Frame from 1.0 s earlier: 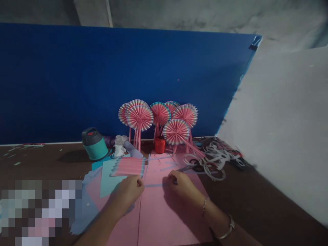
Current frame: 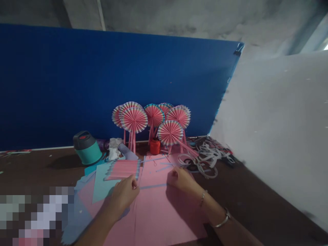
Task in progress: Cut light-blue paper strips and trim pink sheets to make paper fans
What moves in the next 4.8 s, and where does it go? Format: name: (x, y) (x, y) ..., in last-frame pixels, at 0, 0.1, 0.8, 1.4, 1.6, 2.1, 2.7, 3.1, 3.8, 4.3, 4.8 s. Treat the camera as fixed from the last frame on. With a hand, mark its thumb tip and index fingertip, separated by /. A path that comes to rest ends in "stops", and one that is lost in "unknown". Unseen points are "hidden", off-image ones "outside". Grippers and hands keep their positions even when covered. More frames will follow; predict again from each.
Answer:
left hand: (132, 189)/(135, 189) (133, 189)/(135, 190) (158, 205)/(164, 204) (156, 207)/(166, 201) (154, 210)/(170, 203) (176, 216)/(175, 208) (178, 215)/(181, 203) (181, 217)/(183, 199) (182, 216)/(182, 198) (178, 214)/(177, 210) (178, 212)/(180, 202)
right hand: (173, 179)/(172, 178) (176, 181)/(173, 180) (177, 179)/(170, 178) (177, 183)/(175, 185) (178, 184)/(175, 186) (177, 183)/(175, 186) (175, 181)/(172, 183) (175, 184)/(168, 177) (165, 182)/(166, 178) (176, 185)/(169, 181) (186, 169)/(182, 164)

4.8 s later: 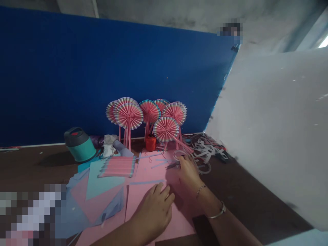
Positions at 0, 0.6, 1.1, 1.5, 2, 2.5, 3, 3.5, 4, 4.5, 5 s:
short light-blue paper strip: (159, 165) (158, 165) (157, 167) (163, 181) (164, 178) (164, 180) (165, 179) (165, 180) (168, 180) stops
left hand: (172, 206)/(174, 197) (172, 209)/(170, 203) (170, 208)/(169, 202) (170, 206)/(169, 202) (170, 206)/(168, 204) (171, 207)/(169, 203) (170, 206)/(170, 199) (170, 206)/(170, 198) (171, 207)/(171, 194) stops
right hand: (181, 165)/(177, 161) (158, 167)/(155, 167) (159, 167)/(157, 169) (167, 179)/(162, 177) (166, 176)/(164, 172) (167, 180)/(163, 176) (167, 179)/(163, 176) (168, 179)/(164, 175) (177, 177)/(169, 174) (177, 178)/(169, 176) (180, 176)/(175, 177)

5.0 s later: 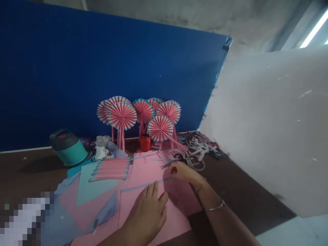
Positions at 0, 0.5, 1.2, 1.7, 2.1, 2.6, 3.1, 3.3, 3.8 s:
long light-blue paper strip: (140, 187) (141, 180) (145, 166) (144, 172) (145, 172) (147, 177) (146, 175) (147, 172) (142, 181)
short light-blue paper strip: (164, 180) (163, 174) (163, 163) (160, 165) (159, 165) (163, 173) (162, 168) (165, 167) (162, 174)
pink paper sheet: (152, 212) (153, 205) (154, 194) (152, 193) (153, 196) (157, 202) (157, 199) (158, 197) (153, 205)
black-handled scissors: (172, 163) (172, 163) (172, 163) (172, 163) (172, 163) (172, 163) (176, 164) (178, 165) (182, 165)
left hand: (166, 206)/(166, 194) (158, 201)/(164, 188) (145, 173)/(146, 162) (146, 173)/(147, 173) (147, 173)/(148, 174) (151, 178)/(151, 174) (149, 177)/(147, 173) (150, 179)/(151, 172) (158, 197)/(161, 199)
right hand: (175, 175)/(170, 176) (170, 173)/(170, 176) (166, 163)/(165, 165) (166, 165)/(162, 166) (165, 163)/(165, 167) (170, 158)/(165, 150) (170, 171)/(165, 168) (175, 170)/(169, 166) (178, 153)/(176, 159)

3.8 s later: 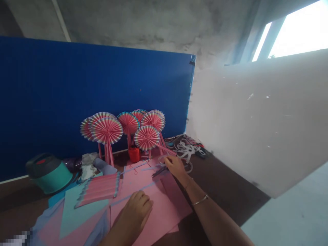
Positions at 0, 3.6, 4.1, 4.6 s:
black-handled scissors: (165, 170) (166, 152) (148, 172) (150, 171)
light-blue paper sheet: (78, 211) (113, 168) (130, 176) (129, 172)
left hand: (150, 207)/(153, 209) (85, 164)/(85, 164) (111, 172)/(112, 172) (118, 176)/(119, 178)
right hand: (166, 159)/(165, 165) (165, 149)/(163, 150) (144, 174)/(145, 166) (145, 174)/(145, 166)

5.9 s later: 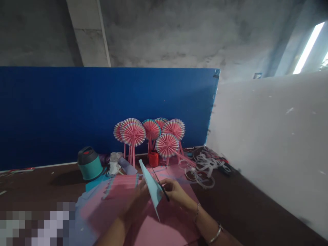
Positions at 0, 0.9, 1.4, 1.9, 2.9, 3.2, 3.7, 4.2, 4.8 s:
black-handled scissors: (162, 187) (171, 174) (169, 175) (172, 177) (163, 185) stops
light-blue paper sheet: (152, 188) (150, 186) (149, 185) (154, 179) (136, 168) stops
right hand: (158, 195)/(158, 188) (164, 180)/(168, 174) (162, 182)/(165, 176) (168, 180)/(168, 171) (159, 194)/(160, 191) (158, 195)/(160, 191) (158, 194)/(160, 191) (158, 193)/(160, 190) (159, 192)/(160, 190)

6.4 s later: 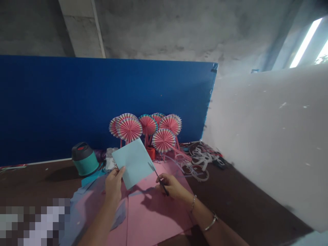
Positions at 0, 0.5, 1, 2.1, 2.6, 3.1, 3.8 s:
light-blue paper sheet: (133, 163) (133, 164) (133, 163) hidden hidden hidden (143, 169)
right hand: (154, 188)/(157, 184) (155, 189)/(157, 184) (153, 188)/(158, 183) (154, 184)/(159, 182) (154, 183)/(159, 182) (154, 184)/(160, 183) (158, 183)/(157, 173)

